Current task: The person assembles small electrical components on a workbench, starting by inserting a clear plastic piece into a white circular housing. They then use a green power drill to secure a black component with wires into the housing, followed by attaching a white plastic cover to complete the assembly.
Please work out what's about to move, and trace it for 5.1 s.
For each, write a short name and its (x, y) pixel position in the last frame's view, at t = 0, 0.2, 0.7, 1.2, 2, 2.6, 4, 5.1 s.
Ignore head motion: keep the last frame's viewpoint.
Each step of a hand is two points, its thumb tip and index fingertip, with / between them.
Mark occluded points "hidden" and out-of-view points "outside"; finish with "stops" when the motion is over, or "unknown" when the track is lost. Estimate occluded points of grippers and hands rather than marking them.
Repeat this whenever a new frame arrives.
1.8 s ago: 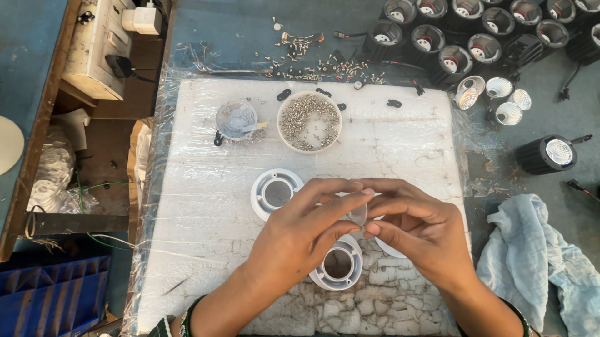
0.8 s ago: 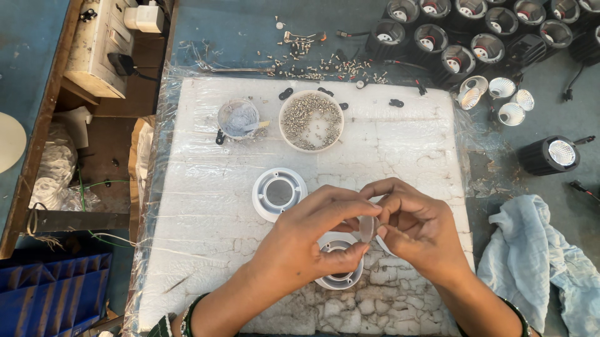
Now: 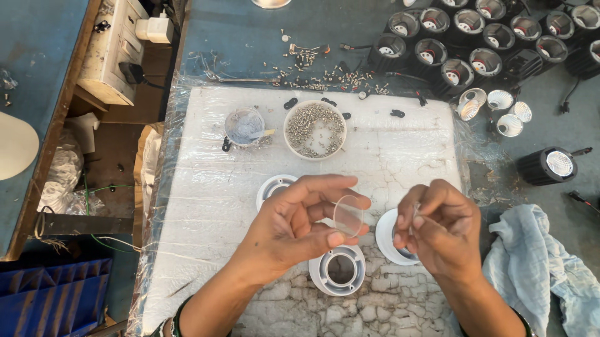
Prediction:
clear plastic lens disc: (348, 215) (346, 212) (342, 207) (357, 221) (360, 227) stops
left hand: (338, 237)/(351, 188) (339, 233)/(350, 186) (345, 233)/(348, 188) (361, 243)/(372, 200) (363, 240)/(378, 207) (361, 240)/(378, 208) (349, 237)/(376, 211) (354, 237)/(378, 209)
right hand: (413, 216)/(420, 213) (387, 232)/(379, 206) (382, 236)/(370, 199) (383, 225)/(376, 216) (373, 231)/(366, 222) (374, 233)/(368, 225) (371, 236)/(365, 230) (372, 240)/(370, 232)

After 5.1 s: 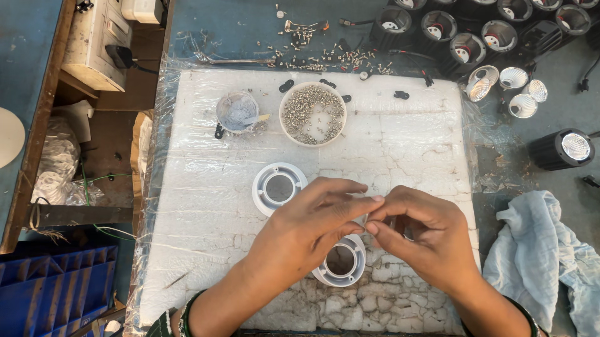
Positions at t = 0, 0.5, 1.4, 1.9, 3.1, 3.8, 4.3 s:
clear plastic lens disc: (362, 218) (370, 228) (370, 226) (371, 229) (371, 236) (344, 221) (266, 188)
clear protective film: hidden hidden hidden hidden (379, 228) (433, 224) (412, 203)
left hand: (354, 229)/(380, 200) (369, 248)/(386, 209) (369, 247)/(387, 210) (369, 249)/(388, 213) (365, 258)/(376, 213) (338, 241)/(353, 199) (274, 200)/(272, 169)
right hand: (374, 231)/(372, 222) (382, 235)/(383, 231) (379, 238)/(377, 230) (384, 230)/(385, 224) (391, 227)/(393, 225) (442, 211)/(436, 220) (418, 189)/(418, 197)

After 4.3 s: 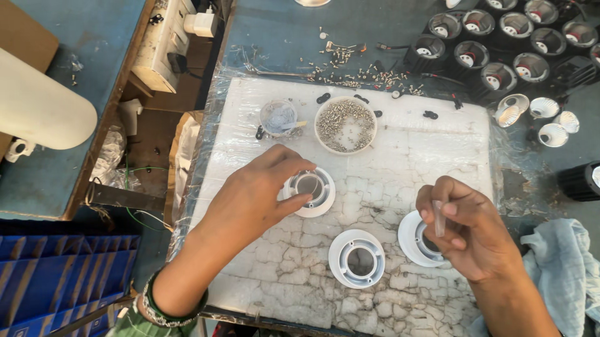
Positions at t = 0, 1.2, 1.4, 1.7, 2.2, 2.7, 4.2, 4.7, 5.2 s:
white circular housing: (310, 190) (310, 190) (310, 190) (310, 190) (310, 190) (310, 190) (310, 190) (303, 192) (396, 134)
white circular housing: (423, 239) (423, 239) (423, 239) (423, 239) (423, 239) (423, 239) (423, 239) (424, 235) (444, 146)
clear protective film: (439, 218) (442, 219) (452, 222) (411, 252) (388, 325) hidden hidden hidden hidden
left hand: (308, 199)/(310, 170) (289, 206)/(288, 195) (309, 259)/(312, 244) (362, 325)/(364, 290) outside/(371, 331) outside (239, 223)/(223, 187) (305, 211)/(301, 167) (391, 151)/(400, 105)
right hand: (446, 205)/(445, 213) (451, 206)/(448, 211) (452, 205)/(444, 195) (425, 236)/(417, 239) (408, 311)/(392, 299) outside/(340, 298) (395, 278)/(426, 245) (419, 253)/(445, 211) (436, 159)/(468, 114)

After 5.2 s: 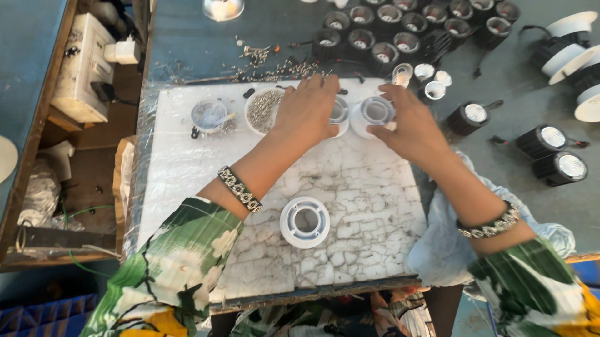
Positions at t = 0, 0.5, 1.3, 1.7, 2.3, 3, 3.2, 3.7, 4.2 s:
white circular housing: (305, 222) (305, 222) (306, 218) (308, 213) (304, 190) (311, 191) (313, 191) (320, 209) (321, 204)
black finned light module with wire: (467, 118) (467, 118) (490, 117) (450, 210) (346, 207) (329, 235) (332, 236) (308, 213) (311, 214)
left hand: (334, 129)/(332, 89) (335, 136)/(328, 93) (310, 252)/(310, 189) (316, 240)/(313, 186) (336, 269)/(296, 180) (325, 264)/(320, 189) (325, 266)/(326, 198) (313, 237)/(316, 187) (317, 234)/(322, 187)
right hand: (371, 129)/(384, 87) (415, 124)/(436, 87) (464, 153)/(479, 104) (496, 211)/(405, 191) (377, 213)/(327, 196) (343, 246)/(324, 231) (342, 251)/(324, 229) (372, 244)/(373, 215) (367, 250)/(367, 228)

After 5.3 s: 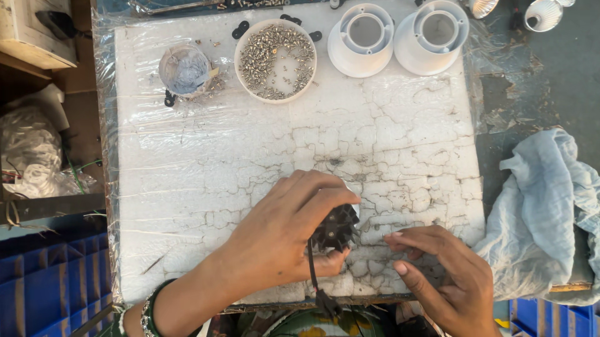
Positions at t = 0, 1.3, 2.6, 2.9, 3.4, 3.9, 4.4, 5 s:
white circular housing: (351, 208) hidden (307, 190) (306, 191) (305, 191) hidden hidden hidden
black finned light module with wire: (333, 227) (336, 227) (336, 237) (342, 239) (334, 235) (333, 239) (344, 238) (339, 240)
small silver screw: hidden hidden hidden hidden hidden (393, 186) (376, 235) (383, 213)
left hand: (343, 256)/(351, 201) (343, 262)/(344, 202) (339, 266)/(342, 211) (337, 243)/(346, 210) (337, 266)/(341, 211) (339, 272)/(344, 214) (350, 272)/(354, 213) (345, 277)/(351, 212)
right hand: (396, 261)/(400, 236) (291, 77)/(289, 68) (334, 174)/(318, 158) (346, 178)/(313, 173) (338, 171)/(333, 159) (402, 194)/(398, 180) (383, 236)/(382, 227) (394, 217)/(386, 203)

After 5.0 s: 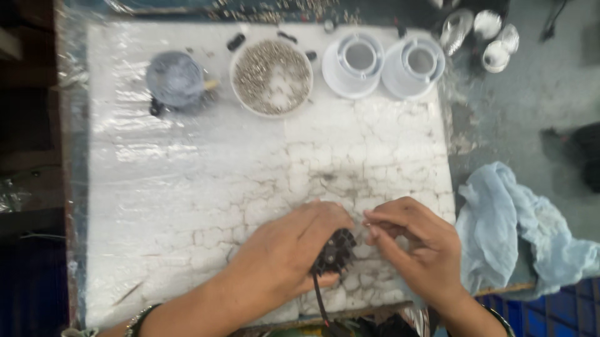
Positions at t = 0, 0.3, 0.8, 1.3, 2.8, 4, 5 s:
black finned light module with wire: (334, 252) (335, 244) (335, 241) (335, 238) (333, 224) (328, 226) (319, 226)
small silver screw: (367, 225) (384, 68) outside outside hidden hidden hidden
left hand: (338, 287)/(347, 225) (339, 277)/(346, 222) (337, 273)/(346, 218) (336, 270)/(345, 213) (340, 251)/(347, 198) (343, 251)/(355, 205) (335, 243)/(337, 217)
right hand: (377, 228)/(371, 216) (399, 66)/(399, 61) outside outside unknown

